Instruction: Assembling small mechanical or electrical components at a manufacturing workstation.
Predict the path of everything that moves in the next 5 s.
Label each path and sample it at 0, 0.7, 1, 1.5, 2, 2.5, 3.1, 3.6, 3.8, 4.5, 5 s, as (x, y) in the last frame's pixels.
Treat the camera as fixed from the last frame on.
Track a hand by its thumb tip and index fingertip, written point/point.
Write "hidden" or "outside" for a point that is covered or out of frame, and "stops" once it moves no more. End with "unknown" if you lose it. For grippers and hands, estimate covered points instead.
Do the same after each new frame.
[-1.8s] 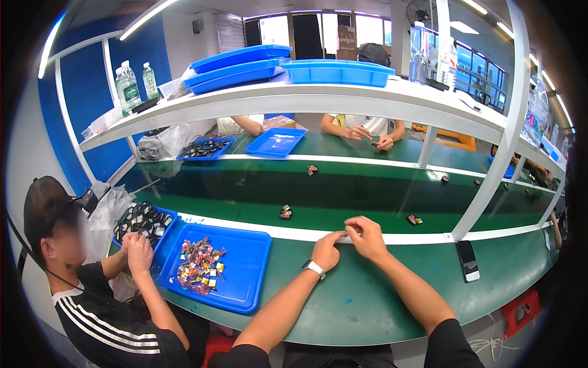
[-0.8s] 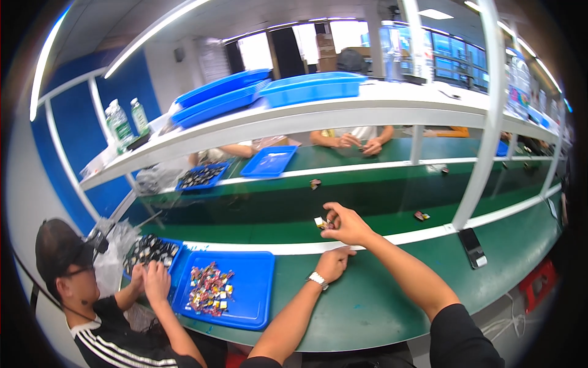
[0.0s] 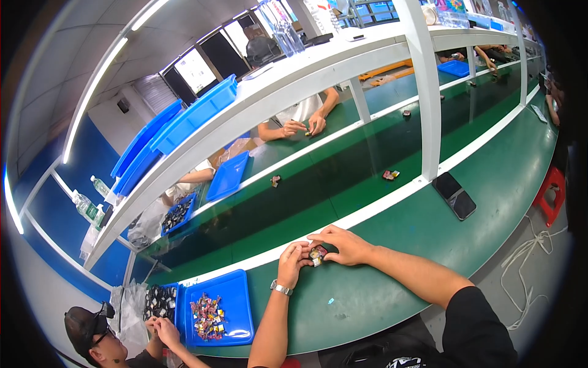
left hand: (300, 248)/(306, 246) (310, 251)/(312, 239) (313, 252)/(313, 241) (316, 257)/(317, 242) (314, 254)/(316, 242) stops
right hand: (327, 258)/(310, 236) (325, 252)/(318, 243) (325, 254)/(321, 249) (323, 255)/(323, 252) (322, 258)/(323, 254) (321, 257)/(322, 253) (321, 256)/(321, 252) (321, 257)/(319, 252) stops

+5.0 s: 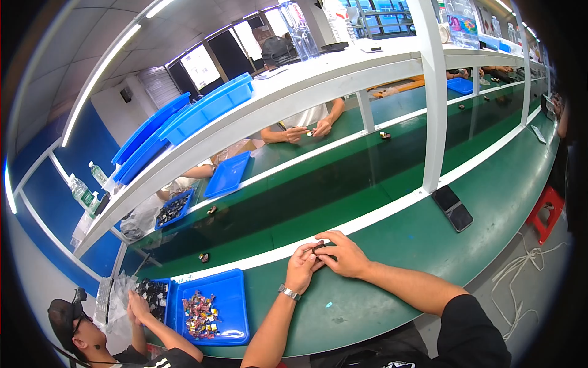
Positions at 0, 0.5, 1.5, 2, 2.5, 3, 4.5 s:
small black component with circuit board and yellow-tipped battery: (322, 250) (320, 253) (321, 252) (323, 255) (325, 255) (325, 256) (356, 205)
small black component with circuit board and yellow-tipped battery: (204, 258) (204, 258) (204, 258) (204, 258) (204, 258) (204, 258) (216, 253)
left hand: (314, 254)/(315, 244) (315, 255)/(316, 244) (315, 251)/(316, 246) (319, 255)/(318, 247) (321, 258)/(318, 246) (319, 256)/(318, 247) (337, 263)/(336, 258)
right hand: (323, 258)/(318, 252) (324, 256)/(320, 251) (323, 254)/(317, 244) (323, 251)/(322, 246) (324, 253)/(322, 246) (323, 253)/(322, 247) (239, 254)/(247, 236)

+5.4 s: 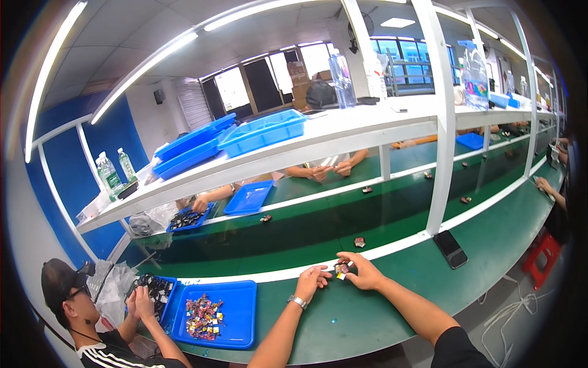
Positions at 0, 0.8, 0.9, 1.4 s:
left hand: (319, 267)/(327, 268) (327, 280)/(331, 274) stops
right hand: (345, 274)/(339, 252) (339, 287)/(336, 282) stops

